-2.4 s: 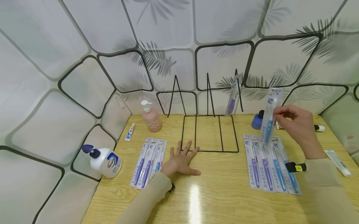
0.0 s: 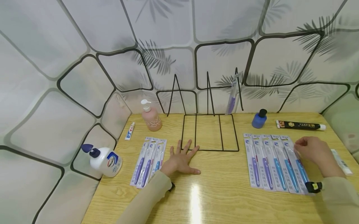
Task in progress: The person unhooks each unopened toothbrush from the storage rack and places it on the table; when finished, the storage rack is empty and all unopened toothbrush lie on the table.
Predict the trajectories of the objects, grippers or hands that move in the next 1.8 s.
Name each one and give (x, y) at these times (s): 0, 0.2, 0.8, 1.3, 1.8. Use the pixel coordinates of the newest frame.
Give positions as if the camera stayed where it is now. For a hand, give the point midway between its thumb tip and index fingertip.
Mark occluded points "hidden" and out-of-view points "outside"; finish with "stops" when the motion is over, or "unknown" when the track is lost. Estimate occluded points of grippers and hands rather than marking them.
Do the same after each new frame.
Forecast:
right hand: (295, 145) (278, 130) (237, 107) (231, 102) (236, 100)

